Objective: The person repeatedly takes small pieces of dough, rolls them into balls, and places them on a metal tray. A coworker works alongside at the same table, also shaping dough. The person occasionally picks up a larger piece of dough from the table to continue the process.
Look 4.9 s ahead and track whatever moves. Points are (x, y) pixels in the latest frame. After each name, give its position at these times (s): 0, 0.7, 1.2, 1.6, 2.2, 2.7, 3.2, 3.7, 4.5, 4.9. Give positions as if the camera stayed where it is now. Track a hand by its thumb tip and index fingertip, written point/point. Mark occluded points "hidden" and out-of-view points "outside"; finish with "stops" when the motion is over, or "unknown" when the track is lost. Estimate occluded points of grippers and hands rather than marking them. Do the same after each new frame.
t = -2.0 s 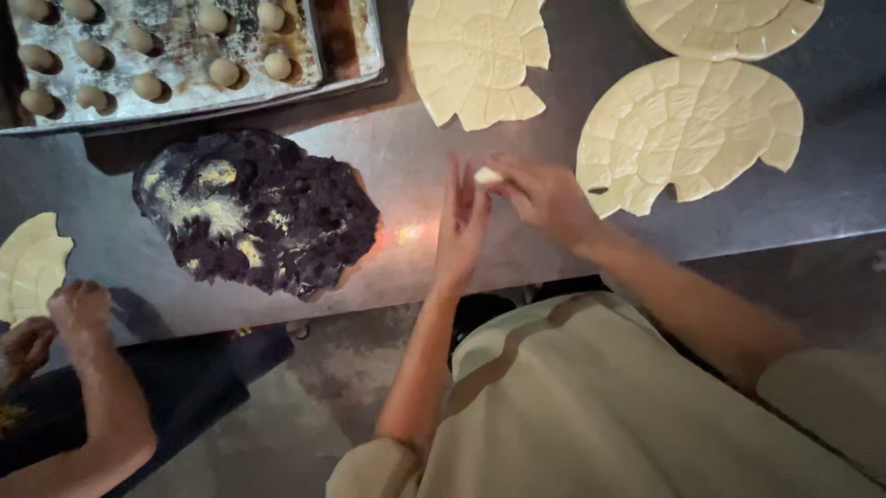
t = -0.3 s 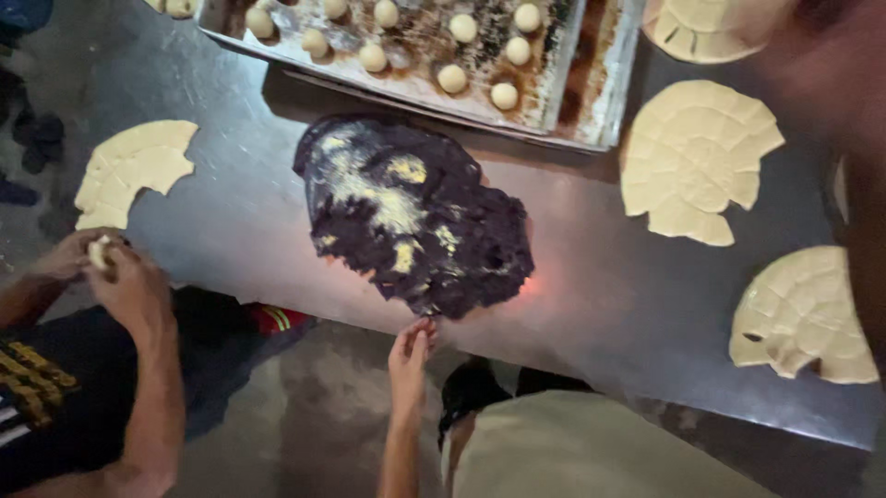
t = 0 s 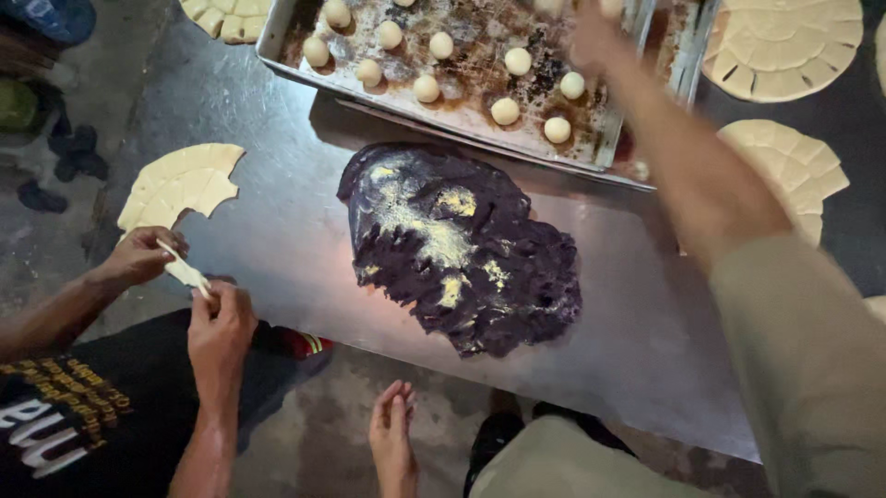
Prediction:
small pale dough piece: (761, 293) (801, 282) (658, 380) (506, 404) (481, 356) (495, 346) (480, 359) (548, 291) (773, 370) (731, 379)
left hand: (398, 398)/(400, 384) (640, 354)/(645, 343) (602, 325)/(624, 326) (475, 366)/(504, 363) (471, 351)/(476, 337) (474, 304)/(498, 327) (452, 305)/(472, 347) (526, 276)/(526, 260) (686, 355)/(684, 331) (671, 366)/(674, 346)

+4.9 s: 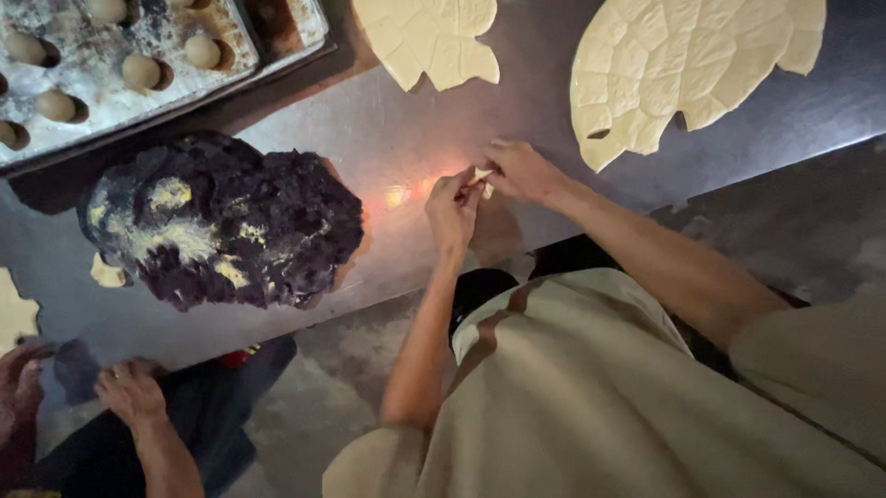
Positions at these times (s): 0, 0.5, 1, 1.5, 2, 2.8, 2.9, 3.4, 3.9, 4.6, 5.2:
small pale dough piece: (483, 180) (485, 175) (482, 170) (485, 171) (476, 168) (482, 154) (481, 151) (490, 168) (493, 172) (520, 171) (490, 175)
left hand: (477, 185)/(470, 167) (475, 182)/(475, 158) (475, 179)/(477, 151) (469, 176)/(478, 159) (469, 186)/(445, 149) (470, 160)/(471, 133) (475, 161)/(476, 131) (473, 174)/(481, 148) (497, 190)/(480, 161) (517, 181)/(504, 157) (497, 189)/(484, 154)
right hand: (486, 180)/(485, 166) (496, 181)/(481, 167) (492, 175)/(484, 159) (494, 176)/(486, 164) (480, 173)/(479, 164) (515, 146)/(502, 126) (502, 157)/(495, 148) (504, 165)/(502, 158) (499, 170)/(495, 161) (528, 161)/(526, 152) (523, 149)/(525, 110)

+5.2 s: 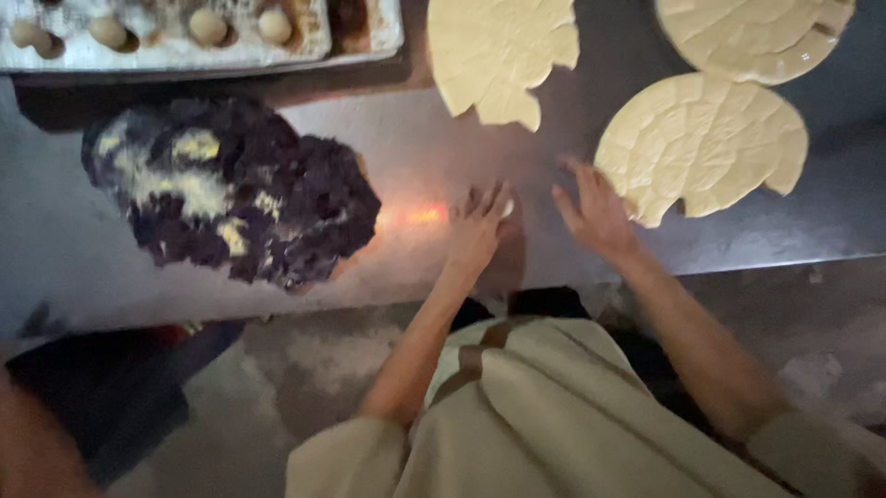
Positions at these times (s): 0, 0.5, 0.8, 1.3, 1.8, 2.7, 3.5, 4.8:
small pale dough piece: (505, 208) (494, 175) hidden hidden hidden outside hidden hidden
small pale dough piece: (525, 112) (525, 112) (525, 112) (525, 112) (525, 112) hidden (520, 112) (321, 267)
left hand: (508, 222)/(505, 188) (377, 282)/(361, 255) (372, 274)/(373, 254) (398, 270)/(401, 251) (421, 286)/(418, 272) (286, 308)/(292, 290) (506, 223)/(516, 218) (318, 259)/(332, 249)
right hand: (544, 191)/(553, 159) (498, 195)/(502, 185) (512, 177)/(513, 166) (504, 176)/(505, 163) (463, 146)/(458, 103) outside (505, 101)/(526, 83) (340, 197)/(334, 186)

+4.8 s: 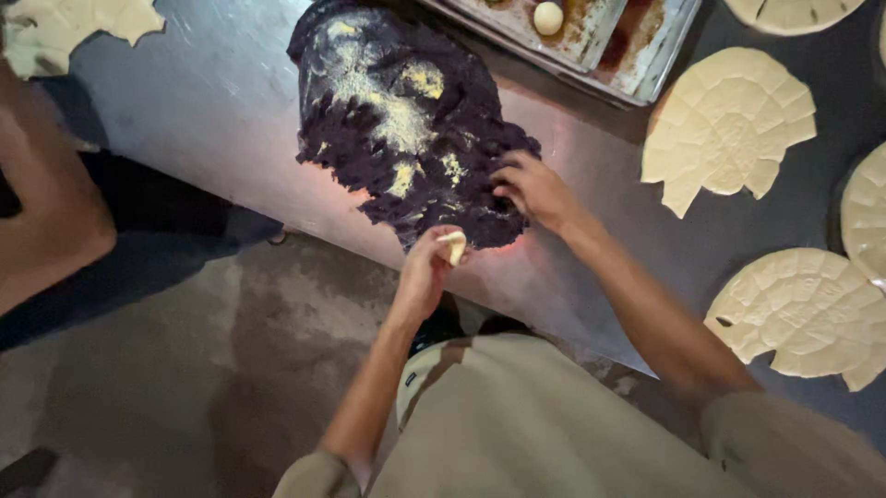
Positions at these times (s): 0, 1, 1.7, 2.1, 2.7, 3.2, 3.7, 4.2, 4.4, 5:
small pale dough piece: (453, 246) (497, 216) (627, 272) (591, 274) (594, 266) (617, 279) (623, 279) (617, 249) (658, 263) (659, 261)
left hand: (445, 236)/(459, 233) (482, 218)/(490, 206) (617, 270)/(619, 252) (590, 284)/(592, 271) (581, 291)/(592, 239) (622, 278)/(622, 260) (621, 295)/(638, 260) (508, 291)/(505, 259) (501, 278)/(508, 262) (497, 280)/(507, 272)
right hand: (490, 191)/(490, 179) (529, 215)/(518, 195) (653, 288)/(650, 267) (608, 280)/(606, 271) (601, 290)/(603, 270) (648, 293)/(645, 274) (687, 287)/(724, 252) (620, 266)/(625, 257) (635, 264)/(645, 255) (643, 258)/(652, 249)

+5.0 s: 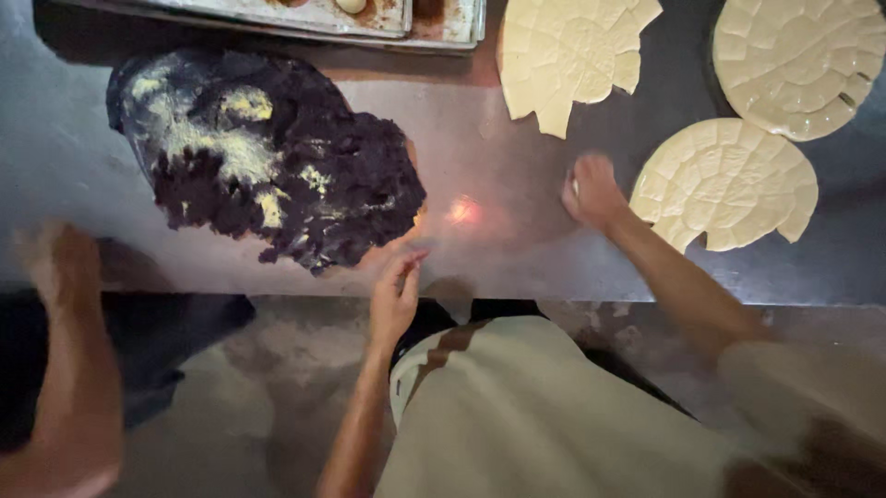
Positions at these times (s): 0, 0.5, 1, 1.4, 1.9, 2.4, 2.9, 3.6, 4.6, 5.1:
small pale dough piece: (574, 187) hidden hidden hidden hidden outside outside stops
small pale dough piece: (626, 73) (626, 73) (626, 73) (626, 73) (626, 73) (626, 73) (626, 73) (475, 220) (359, 234) (365, 242)
left hand: (415, 266)/(423, 255) (428, 276)/(436, 260) (415, 265)/(423, 251) (416, 251)/(425, 239) (448, 276)/(456, 259) (372, 280)/(378, 260) (439, 242)/(449, 227) (459, 209)/(469, 199) (341, 197)/(368, 227) (350, 233)/(367, 222)
right hand: (553, 191)/(558, 179) (537, 187)/(540, 173) (535, 161)/(545, 151) (547, 114)/(580, 70) (549, 144)/(553, 134) outside (636, 37)/(659, 36) (504, 197)/(496, 182) (404, 171)/(410, 150) (402, 172)/(409, 155)

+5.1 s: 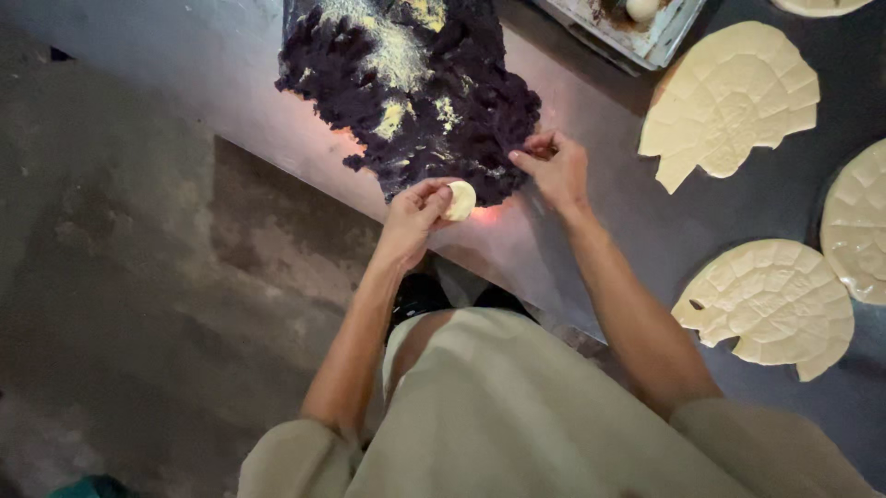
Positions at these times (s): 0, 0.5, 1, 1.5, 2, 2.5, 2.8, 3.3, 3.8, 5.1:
small pale dough piece: (458, 201) (470, 178) (497, 170) (497, 172) (501, 179) (594, 247) (599, 251) (598, 242) (601, 235) (650, 271)
left hand: (445, 186)/(459, 182) (465, 136)/(466, 171) (479, 159)/(494, 156) (499, 189)/(500, 157) (489, 182)/(497, 164) (573, 252)/(584, 231) (571, 233)/(572, 229) (557, 239)/(570, 228) (571, 251)/(591, 203) (606, 242)/(615, 234)
right hand: (512, 154)/(524, 141) (515, 168)/(521, 152) (565, 174)/(544, 157) (518, 167)/(515, 146) (507, 193)/(510, 175) (590, 241)/(592, 232) (575, 255)/(576, 235) (567, 250)/(565, 234) (565, 238)/(565, 227) (624, 276)/(636, 252)

